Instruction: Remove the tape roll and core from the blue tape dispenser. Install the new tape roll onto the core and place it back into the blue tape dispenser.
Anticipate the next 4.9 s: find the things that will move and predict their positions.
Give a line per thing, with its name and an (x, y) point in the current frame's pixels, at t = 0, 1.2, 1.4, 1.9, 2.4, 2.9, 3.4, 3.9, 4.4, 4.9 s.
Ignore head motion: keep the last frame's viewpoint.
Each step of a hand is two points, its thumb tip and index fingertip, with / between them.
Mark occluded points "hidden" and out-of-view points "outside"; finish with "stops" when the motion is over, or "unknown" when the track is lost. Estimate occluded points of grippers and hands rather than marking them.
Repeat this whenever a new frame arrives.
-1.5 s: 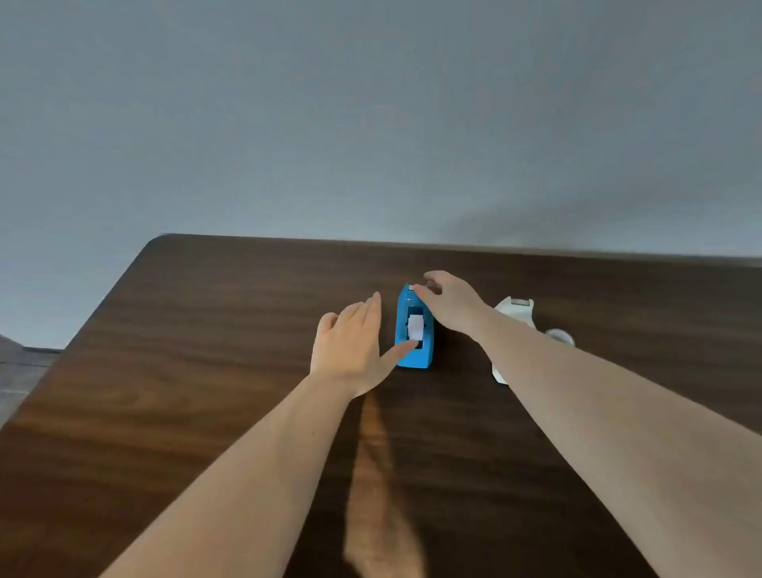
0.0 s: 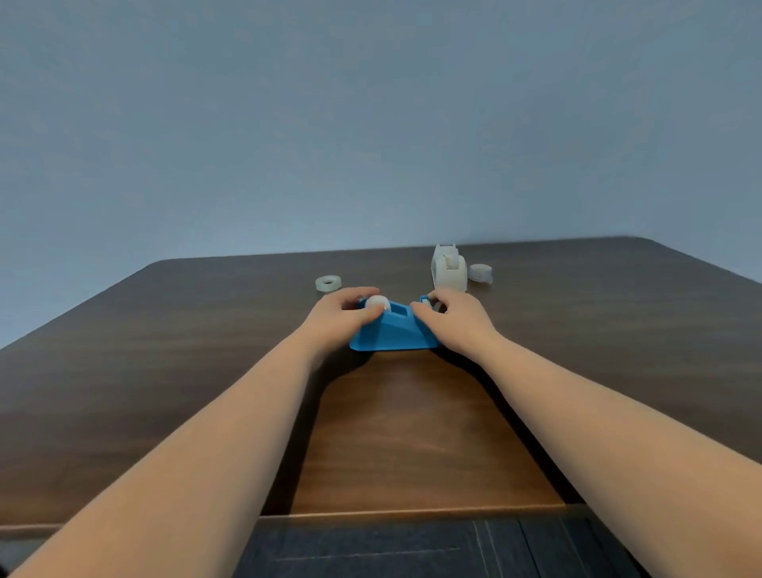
small white used tape roll: (377, 305) (382, 280) (370, 271) (339, 322) stops
white plastic dispenser core: hidden (392, 290) (402, 278) (414, 274) (396, 250) (403, 250) (399, 257) (391, 264) (383, 260) (379, 268)
clear yellowish new tape roll: (329, 284) (329, 284) (329, 284) (329, 284) (329, 284) (349, 270) (372, 254) (381, 263) (374, 260) (373, 269)
left hand: (382, 303)/(382, 289) (391, 273)/(388, 273) (373, 263)/(367, 260) (353, 326)/(347, 318) (321, 268)/(310, 264) (339, 276)/(328, 262) (371, 239)/(373, 247) (381, 247)/(384, 254) (371, 240)/(378, 247) (367, 244)/(378, 256)
right hand: (412, 299)/(422, 304) (383, 292)/(383, 281) (405, 284)/(400, 264) (419, 274)/(414, 254) (401, 249)/(394, 233) (406, 249)/(400, 237) (401, 257)/(403, 236) (394, 262)/(394, 246) (389, 260)/(387, 243) (383, 268)/(376, 252)

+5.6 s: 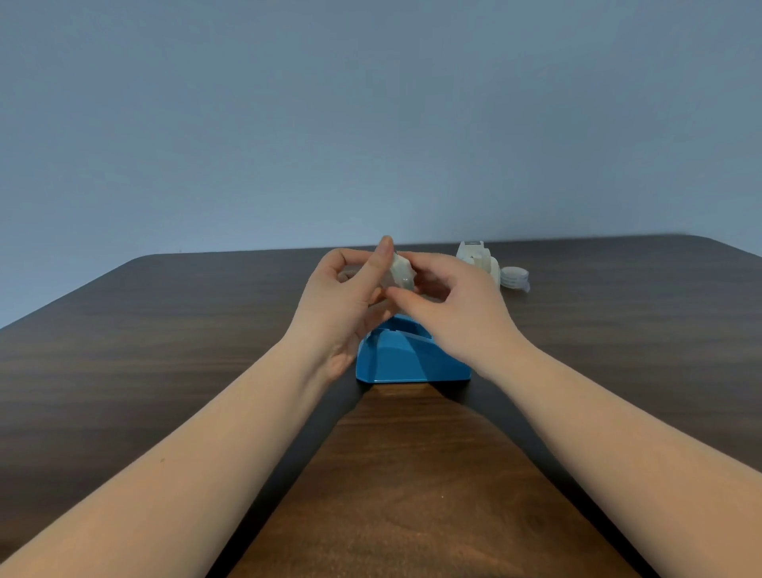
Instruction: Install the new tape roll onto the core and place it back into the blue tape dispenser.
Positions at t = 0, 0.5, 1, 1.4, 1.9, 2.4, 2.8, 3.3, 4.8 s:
white plastic dispenser core: (402, 279) (407, 282) (403, 293) (400, 297) (398, 306) (398, 316) (395, 325) stops
clear yellowish new tape roll: (400, 274) (405, 276) (403, 288) (398, 294) (396, 303) (395, 311) (392, 318) stops
left hand: (388, 239)/(384, 260) (396, 278)/(404, 269) (392, 291)/(401, 285) (393, 293)/(397, 280) (393, 301)/(393, 286) (398, 310)/(397, 291) (394, 319)/(405, 302) (406, 345)/(409, 313) (403, 348)/(398, 317)
right hand: (385, 284)/(384, 251) (401, 278)/(395, 256) (403, 297)/(394, 279) (397, 306)/(393, 277) (413, 271)/(421, 303) (411, 299)/(411, 312) (407, 309)/(407, 321) (413, 317)/(413, 329) (460, 342)/(474, 350)

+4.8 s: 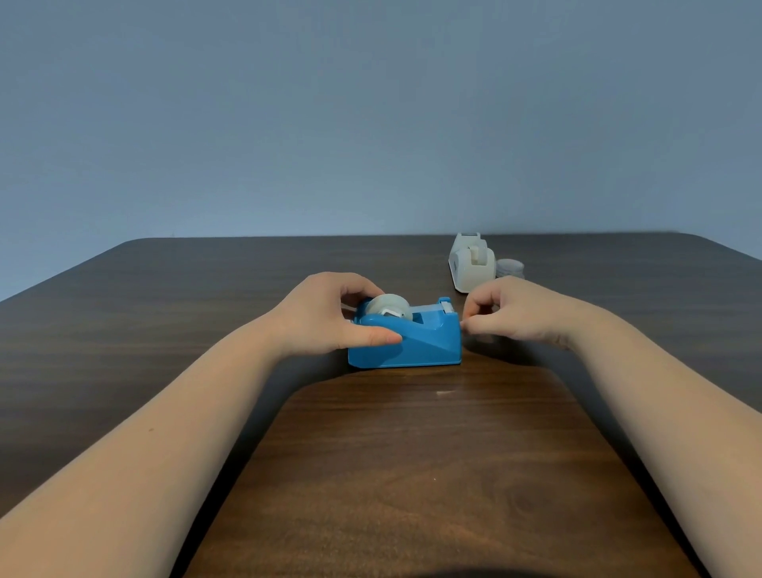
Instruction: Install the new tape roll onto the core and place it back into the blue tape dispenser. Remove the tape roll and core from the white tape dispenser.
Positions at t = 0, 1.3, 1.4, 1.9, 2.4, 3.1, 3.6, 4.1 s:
blue tape dispenser: (407, 340) (382, 287) (381, 279) (372, 262) (396, 243) stops
white tape dispenser: (472, 263) (472, 263) (472, 263) (472, 263) (472, 263) (472, 263) (467, 285) (459, 325)
small white used tape roll: hidden (339, 290) (337, 284) (339, 271) stops
clear yellowish new tape roll: (388, 309) (391, 279) (389, 272) (381, 253) stops
thin whitish used tape roll: (477, 255) (477, 255) (477, 255) (477, 255) (477, 255) (477, 255) (462, 268) (438, 299)
left hand: (398, 334)/(393, 304) (348, 287)/(337, 279) (347, 281)/(335, 273) (348, 271)/(329, 256) (347, 274)/(325, 248) (480, 231)/(450, 213) (508, 273)/(460, 276) (472, 328)/(463, 285)
right hand: (455, 330)/(468, 337) (386, 306)/(408, 288) (386, 297)/(406, 278) (379, 278)/(395, 261) (382, 272)/(401, 261) (477, 195)/(476, 232) (490, 207)/(483, 256) (473, 277)/(495, 287)

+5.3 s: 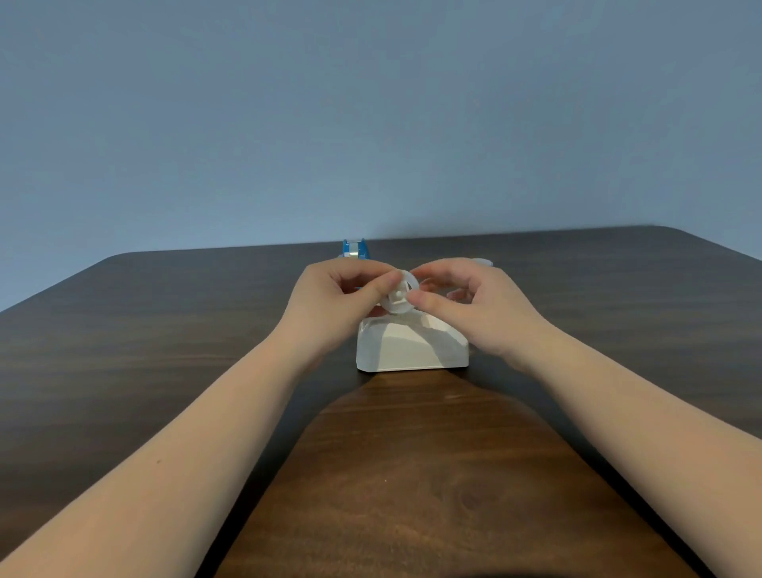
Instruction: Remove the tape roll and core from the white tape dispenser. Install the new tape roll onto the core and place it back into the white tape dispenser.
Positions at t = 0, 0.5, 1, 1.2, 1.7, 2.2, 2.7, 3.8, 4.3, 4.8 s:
thin whitish used tape roll: (400, 292) (401, 296) (431, 276) (479, 324) (483, 340) stops
cream plastic dispenser core: (402, 293) (399, 297) (389, 276) (390, 276) (390, 275) (394, 285) (381, 279) (370, 262) (380, 275) (381, 288)
wide translucent new tape roll: (481, 262) (481, 262) (481, 262) (481, 262) (481, 262) (472, 267) (427, 234) (383, 260) (382, 271) (381, 282)
left hand: (394, 275)/(407, 275) (391, 276)/(405, 279) (383, 273)/(380, 260) (383, 271)/(379, 256) (384, 270)/(380, 258) (392, 280)/(387, 265) (377, 274)/(372, 264) (372, 262)/(370, 235) (380, 271)/(372, 244) (388, 293)/(382, 276)
right hand: (406, 290)/(404, 268) (405, 295)/(391, 272) (436, 265)/(422, 262) (480, 312)/(479, 326) (472, 270)/(491, 256) (461, 271)/(469, 255) (423, 208)/(421, 221) (378, 240)/(366, 250) (382, 251)/(371, 271) (375, 262)/(371, 280)

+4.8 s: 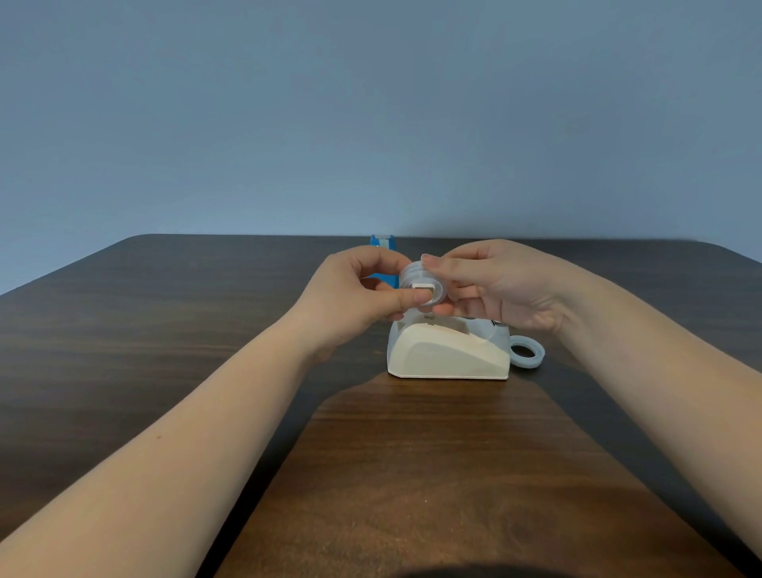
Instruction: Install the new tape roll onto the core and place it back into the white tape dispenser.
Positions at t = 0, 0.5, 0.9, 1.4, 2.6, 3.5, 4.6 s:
white tape dispenser: (448, 349) (448, 349) (448, 349) (448, 349) (449, 348) (439, 341) (472, 288)
thin whitish used tape roll: (526, 352) (526, 352) (526, 352) (526, 352) (526, 352) (526, 343) (515, 296)
cream plastic dispenser core: (423, 290) (430, 302) (432, 313) (431, 322) (437, 323) (435, 321) hidden
wide translucent new tape roll: (423, 284) (429, 297) (433, 307) (431, 316) (437, 316) (430, 315) (478, 274)
left hand: (431, 296)/(423, 277) (438, 303)/(429, 282) (439, 312)/(442, 287) (433, 329)/(432, 303) (435, 337)/(431, 311) (447, 333)/(402, 317) (492, 302)/(453, 285)
right hand: (420, 261)/(411, 281) (455, 303)/(435, 292) (458, 314)/(439, 300) (452, 319)/(441, 309) (512, 335)/(508, 319) (497, 331)/(501, 317) (508, 289)/(514, 300)

